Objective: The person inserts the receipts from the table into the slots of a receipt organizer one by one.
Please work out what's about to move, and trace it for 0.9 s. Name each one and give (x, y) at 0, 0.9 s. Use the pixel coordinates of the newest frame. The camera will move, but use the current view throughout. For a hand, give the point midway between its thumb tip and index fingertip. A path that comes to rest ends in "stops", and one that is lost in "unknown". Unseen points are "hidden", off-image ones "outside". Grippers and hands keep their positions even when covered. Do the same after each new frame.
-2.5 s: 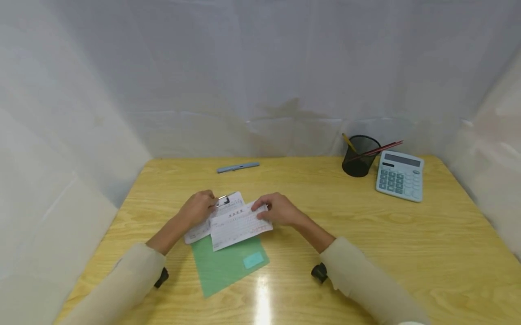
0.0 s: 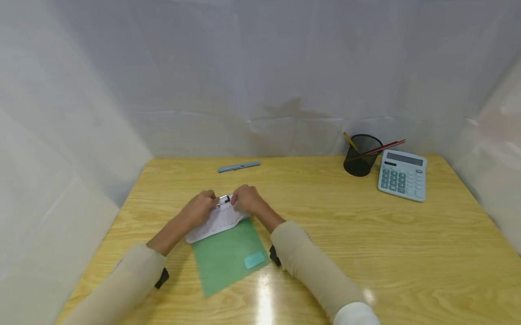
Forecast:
right hand: (228, 205) (241, 199)

